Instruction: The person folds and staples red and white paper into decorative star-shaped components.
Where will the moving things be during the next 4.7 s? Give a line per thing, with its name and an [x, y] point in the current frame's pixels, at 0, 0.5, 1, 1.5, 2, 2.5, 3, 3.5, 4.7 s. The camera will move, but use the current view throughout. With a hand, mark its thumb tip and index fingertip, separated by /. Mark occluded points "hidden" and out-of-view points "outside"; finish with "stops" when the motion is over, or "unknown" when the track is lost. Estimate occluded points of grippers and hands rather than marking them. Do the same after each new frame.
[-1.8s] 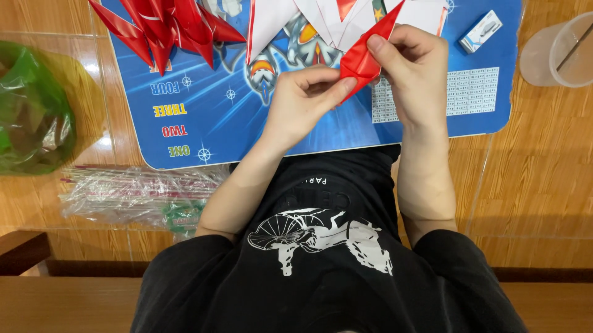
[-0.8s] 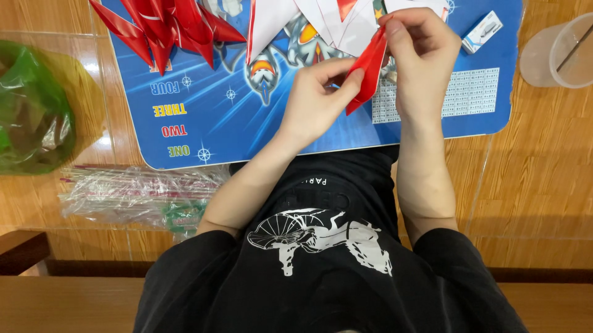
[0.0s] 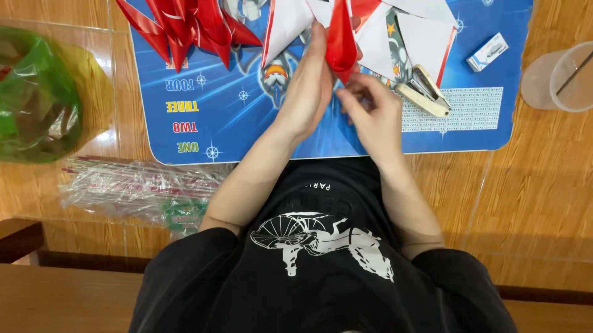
red folded paper petal: [340, 42] [335, 52] [347, 53] [340, 52] hidden hidden hidden hidden hidden
white folded paper triangle: [286, 23] [286, 23] [286, 23] [286, 23] [286, 23] [299, 20] [311, 17] [326, 16] [327, 25]
left hand: [311, 30]/[354, 22] [304, 10]/[357, 23] unknown
right hand: [340, 94]/[343, 81] [339, 98]/[340, 96] [338, 103]/[340, 104] [335, 99]/[337, 100] [322, 105]/[319, 90] [362, 85]/[361, 71] [416, 52]/[439, 27] [438, 29]/[448, 10] [363, 44]/[364, 27]

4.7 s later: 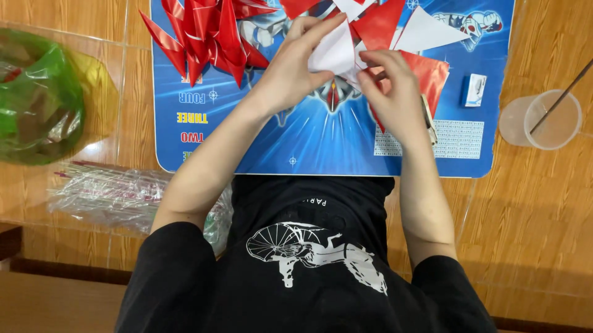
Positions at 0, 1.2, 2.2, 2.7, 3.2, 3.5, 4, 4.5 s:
red paper triangle with white backing: hidden [340, 51] [315, 44] [340, 105] [327, 129] stops
white folded paper triangle: [334, 54] [318, 54] [321, 30] [293, 57] stops
red and white folded paper triangle: hidden [397, 46] [388, 30] [392, 47] [392, 47] [392, 47] hidden hidden
left hand: [330, 76]/[342, 20] [332, 58]/[331, 48] [319, 41]/[321, 34] [335, 143]/[338, 117] [325, 177]/[328, 152] [323, 177]/[328, 152] [317, 179]/[319, 142] [314, 177]/[317, 142]
right hand: [363, 73]/[364, 59] [427, 52]/[442, 28] [374, 64]/[385, 42] [350, 122]/[363, 92] [335, 162]/[333, 141] [335, 154]/[338, 132] [331, 174]/[326, 148] [340, 174]/[334, 151]

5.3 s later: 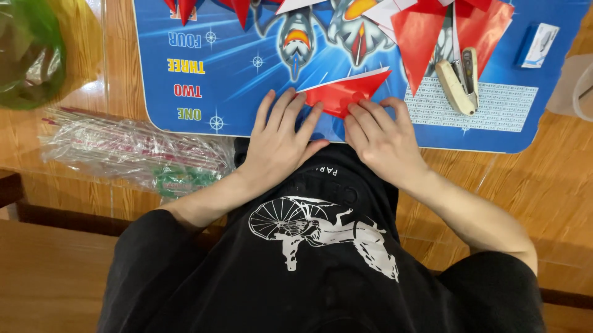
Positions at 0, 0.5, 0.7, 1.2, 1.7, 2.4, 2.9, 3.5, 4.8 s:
red paper triangle with white backing: [345, 93] [350, 94] [348, 91] [350, 77] [345, 98] stops
left hand: [325, 142]/[319, 103] [324, 111]/[324, 97] [327, 104]/[327, 91] [327, 88]/[326, 78] [326, 100]/[324, 92] [327, 97]/[326, 90] [328, 96]/[326, 88] [312, 96]/[309, 88] [311, 94]/[296, 91]
right hand: [350, 127]/[351, 115] [348, 117]/[355, 103] [354, 102]/[358, 94] [358, 85]/[364, 70] [357, 112]/[359, 98] [357, 113]/[358, 98] [356, 116]/[357, 99] [349, 122]/[343, 95] [342, 124]/[348, 96]

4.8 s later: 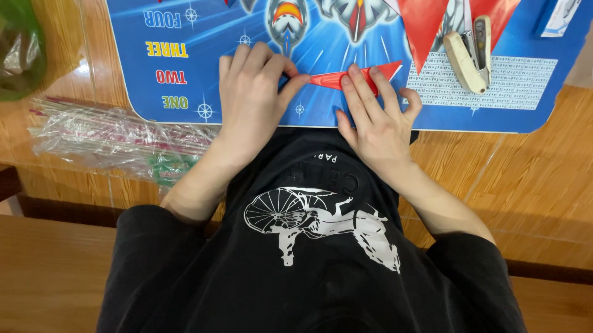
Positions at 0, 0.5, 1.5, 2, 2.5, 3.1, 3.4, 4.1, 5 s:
red paper triangle with white backing: [347, 80] [347, 80] [352, 78] [361, 79] [367, 73] [355, 71] [349, 64] [354, 69] [354, 69]
left hand: [308, 78]/[291, 75] [309, 76]/[289, 74] [330, 116]/[334, 80] [339, 118]/[341, 79] [356, 131]/[361, 75] [339, 124]/[334, 69] [338, 120]/[340, 70] [325, 110]/[328, 66] [284, 65]/[283, 37]
right hand: [342, 109]/[348, 78] [349, 108]/[349, 77] [349, 110]/[349, 78] [360, 119]/[362, 90] [360, 117]/[365, 91] [354, 96]/[361, 82] [349, 93]/[349, 77] [364, 101]/[360, 90] [370, 103]/[370, 94]

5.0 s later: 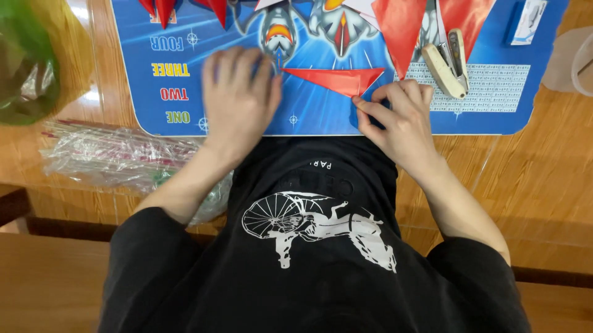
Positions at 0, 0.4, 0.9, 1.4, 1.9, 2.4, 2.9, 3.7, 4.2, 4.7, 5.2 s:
red paper triangle with white backing: [341, 80] [351, 72] [360, 75] [366, 67] [352, 59] [349, 34] outside outside [374, 17] [377, 23] [376, 29]
left hand: [276, 79]/[274, 55] [329, 93]/[331, 73] [343, 98]/[344, 76] [348, 84]/[341, 42] [352, 58]/[359, 49] [352, 26]/[355, 24] outside outside [365, 19]/outside [354, 8]/outside [349, 16]/[350, 14]
right hand: [357, 111]/[357, 103] [361, 105]/[371, 77] [361, 84]/[374, 55] [368, 83]/[381, 73] [361, 63]/[384, 22] [349, 55]/[348, 42] [335, 82]/[340, 68] [369, 4]/outside [373, 16]/outside [374, 26]/[383, 12] [371, 36]/[388, 25]

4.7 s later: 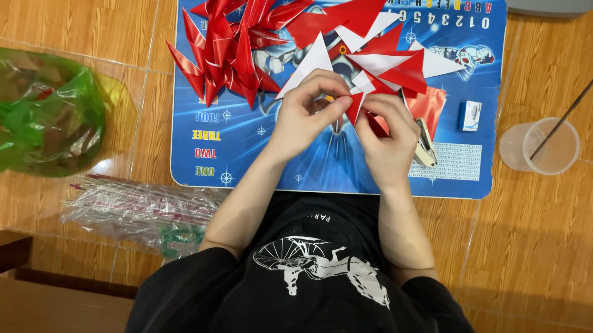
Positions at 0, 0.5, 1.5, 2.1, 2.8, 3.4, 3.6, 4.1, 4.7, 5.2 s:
red paper triangle with white backing: [361, 111] [361, 114] [364, 115] [362, 122] [393, 109] [399, 113] [399, 115] [409, 117] [414, 115] [387, 113]
left hand: [346, 102]/[347, 94] [344, 106]/[344, 105] [345, 110]/[350, 106] [344, 115]/[349, 108] [357, 130]/[357, 121] [354, 129]/[354, 121] [353, 130]/[353, 122] [360, 139]/[364, 124] [367, 142]/[366, 125] [345, 115]/[345, 106]
right hand: [360, 113]/[365, 105] [358, 118]/[368, 112] [360, 121]/[370, 120] [365, 127]/[373, 121] [380, 122]/[374, 122] [379, 127]/[377, 128] [377, 129]/[377, 128] [374, 137]/[376, 128] [400, 123]/[389, 114] [365, 123]/[369, 109]

